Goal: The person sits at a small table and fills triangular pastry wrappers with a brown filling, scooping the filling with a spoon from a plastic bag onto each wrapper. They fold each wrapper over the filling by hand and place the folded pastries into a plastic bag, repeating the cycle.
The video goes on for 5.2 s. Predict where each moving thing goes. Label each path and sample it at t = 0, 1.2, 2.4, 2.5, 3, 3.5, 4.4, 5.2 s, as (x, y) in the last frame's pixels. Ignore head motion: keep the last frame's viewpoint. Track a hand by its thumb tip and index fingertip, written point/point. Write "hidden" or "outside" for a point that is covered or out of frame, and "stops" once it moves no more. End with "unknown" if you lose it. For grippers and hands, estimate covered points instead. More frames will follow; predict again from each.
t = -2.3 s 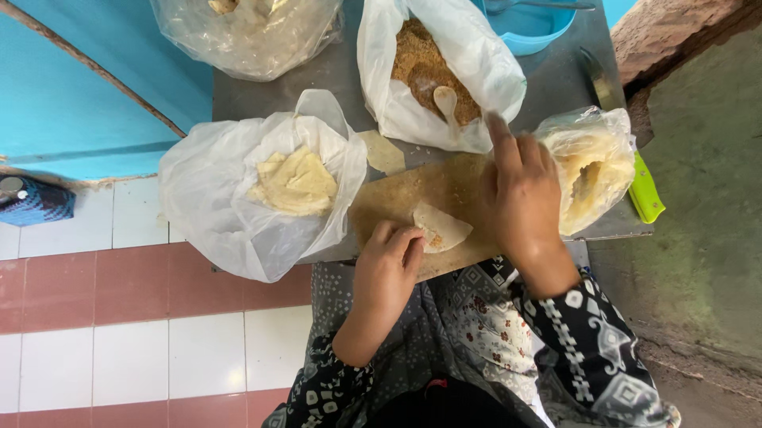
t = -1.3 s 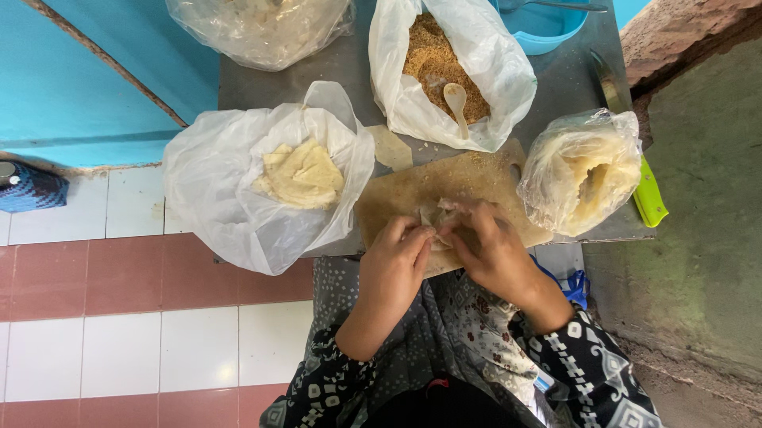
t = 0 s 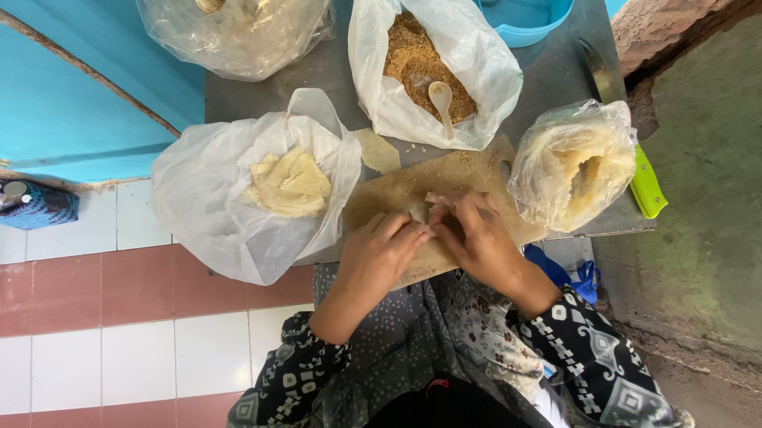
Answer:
triangular pastry wrapper: (421, 216) (418, 216) (415, 201) (416, 197) (384, 155) hidden hidden hidden
triangular pastry wrapper: hidden hidden hidden hidden hidden hidden (292, 152) (254, 143)
triangular pastry wrapper: hidden hidden hidden hidden hidden hidden (330, 146) (328, 110)
left hand: (425, 238)/(419, 228) (407, 242)/(412, 221) (262, 216)/(254, 202) (248, 195)/(239, 180) (149, 147)/(145, 133) (166, 145)/(169, 135) (264, 149)/(287, 144) (236, 159)/(247, 141)
right hand: (436, 227)/(438, 194) (437, 238)/(423, 204) (422, 215)/(414, 168) (424, 213)/(416, 165) (391, 154)/(377, 103) outside (346, 127)/(352, 72) (324, 105)/(334, 62)

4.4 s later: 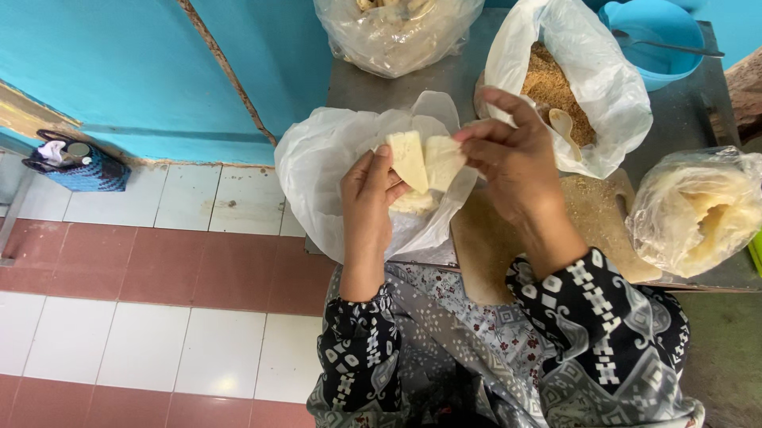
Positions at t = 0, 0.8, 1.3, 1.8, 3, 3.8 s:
triangular pastry wrapper: (407, 159) (376, 142) (426, 192) (527, 252) (530, 263) (534, 264)
triangular pastry wrapper: (443, 160) (454, 125) (442, 143) (429, 160) stops
left hand: (383, 151)/(401, 151) (357, 155)/(366, 140) (424, 184)/(432, 165) (510, 251)/(513, 226) (507, 268)/(500, 233) (506, 265)/(495, 252)
right hand: (472, 143)/(489, 93) (457, 118)/(479, 79) (453, 157)/(453, 104) (568, 237)/(569, 217) (569, 278)/(547, 243) (591, 256)/(571, 222)

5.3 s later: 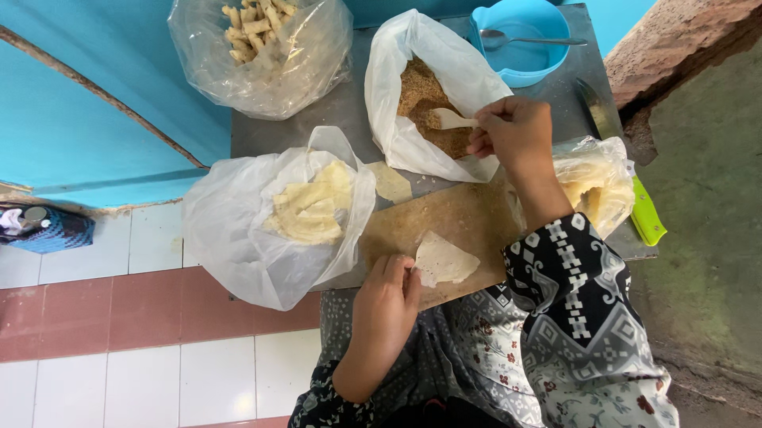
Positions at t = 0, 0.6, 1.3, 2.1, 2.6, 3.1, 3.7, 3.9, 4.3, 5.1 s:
small cream plastic spoon: (452, 120) (480, 144) (464, 264) (449, 174) (441, 124) stops
left hand: (416, 271)/(409, 267) (425, 269)/(416, 271) (425, 270)/(416, 257) (428, 272)/(433, 259) (432, 272)/(429, 263) (434, 272)/(428, 258) (431, 286)/(434, 270) (440, 293)/(435, 269) (436, 278)/(434, 268) (431, 272)/(427, 262)
right hand: (481, 111)/(476, 116) (525, 148)/(518, 148) (491, 300)/(486, 279) (480, 167)/(463, 136) (469, 257)/(476, 253) (446, 255)/(447, 247) (464, 284)/(453, 260) (454, 267)/(462, 245) (458, 263)/(464, 238) (445, 273)/(446, 247)

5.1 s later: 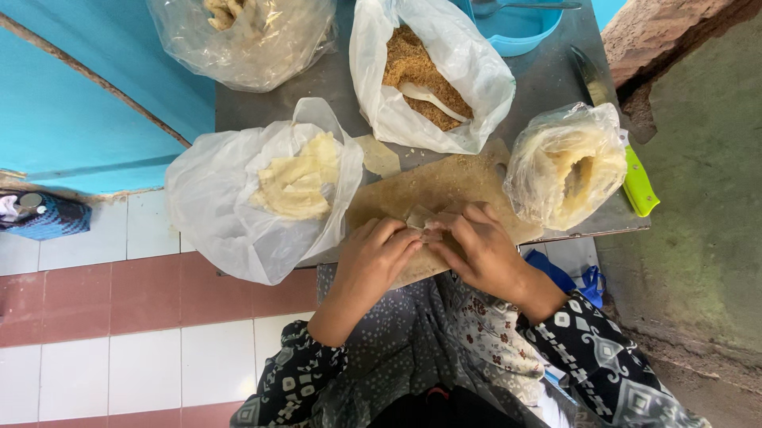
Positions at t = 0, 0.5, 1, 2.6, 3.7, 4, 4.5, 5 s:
triangular pastry wrapper: (419, 225) (422, 233) (424, 219) (412, 206) hidden hidden hidden hidden
triangular pastry wrapper with holes: hidden hidden hidden hidden hidden (273, 168) (307, 161) (389, 217)
left hand: (419, 246)/(414, 235) (415, 229)/(405, 227) (417, 237)/(415, 224) (356, 223)/(325, 187) (273, 167)/(265, 152) (278, 179)/(271, 170) (300, 175)/(315, 176) (360, 208)/(377, 188)
right hand: (433, 246)/(433, 219) (427, 229)/(426, 198) (430, 238)/(428, 205) (431, 217)/(418, 177) (203, 39)/outside (278, 172)/(254, 107) (314, 153)/(300, 72) (423, 203)/(430, 142)

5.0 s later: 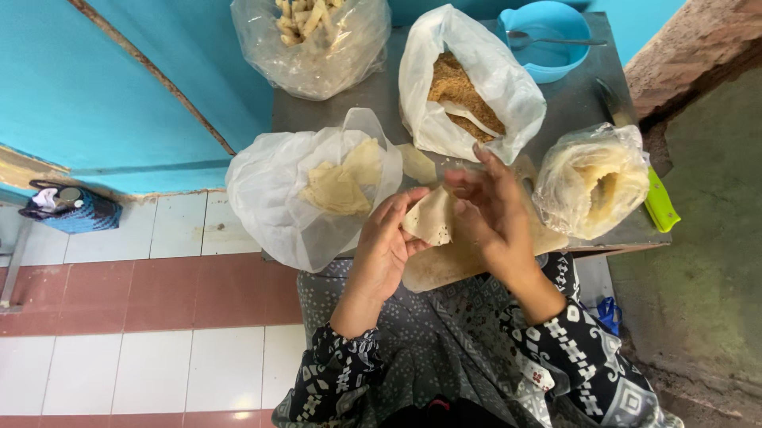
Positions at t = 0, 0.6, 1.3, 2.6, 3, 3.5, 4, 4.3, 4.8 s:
triangular pastry wrapper with holes: (431, 218) (469, 241) (461, 238) stops
thin spare pastry wrapper: (417, 164) (417, 164) (417, 164) (407, 157) (408, 227) (462, 320) (407, 392) (316, 209) (296, 198)
small torn pastry piece: hidden hidden hidden hidden hidden hidden (493, 312) (500, 251) (444, 274)
left hand: (403, 209)/(418, 192) (444, 234)/(442, 224) (434, 241)/(426, 232) (406, 246)/(394, 241) (406, 222)/(395, 188) (461, 314)/(458, 306) (406, 364)/(412, 362) (334, 225)/(326, 205) (444, 278)/(449, 270)
right hand: (462, 208)/(472, 152) (533, 227)/(536, 191) (613, 227)/(588, 213) (420, 167)/(403, 107) (424, 206)/(403, 140) (471, 312)/(481, 244) (487, 316)/(514, 263) (494, 256)/(527, 204) (453, 280)/(469, 259)

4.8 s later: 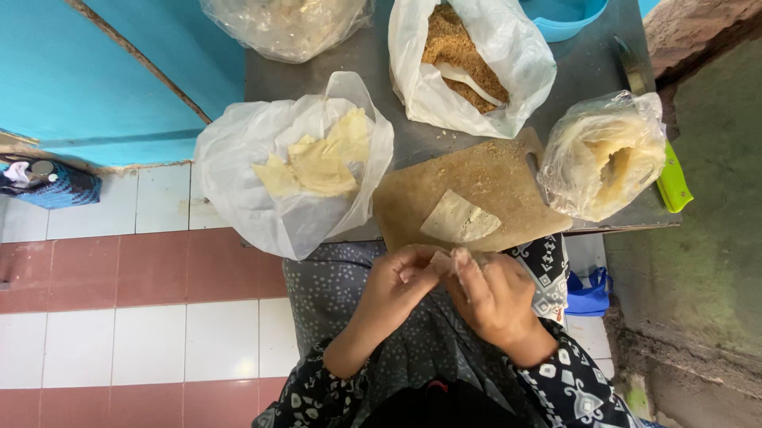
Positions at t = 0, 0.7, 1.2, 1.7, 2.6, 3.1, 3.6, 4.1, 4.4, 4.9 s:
small cream plastic spoon: (466, 80) (466, 80) (466, 80) (466, 80) (462, 69) (483, 64) (488, 72) (488, 191) (487, 211) (487, 217)
small torn pastry piece: (439, 262) (450, 264) (457, 265) (469, 229) (470, 224) (470, 224) (470, 224) (470, 224) hidden hidden
left hand: (439, 263)/(444, 253) (444, 272)/(439, 266) (451, 262)/(458, 237) (460, 231)/(452, 227) (425, 233)/(409, 224) (436, 222)/(428, 224) (440, 229)/(427, 196) (431, 228)/(419, 197) (434, 227)/(418, 192) (440, 227)/(422, 188)
right hand: (448, 265)/(467, 247) (446, 293)/(439, 292) (471, 260)/(511, 200) (484, 228)/(528, 171) (490, 94)/(485, 54) (500, 46)/outside (519, 54)/(552, 16) (538, 178)/(556, 143) (523, 203)/(540, 168) (526, 203)/(544, 168)

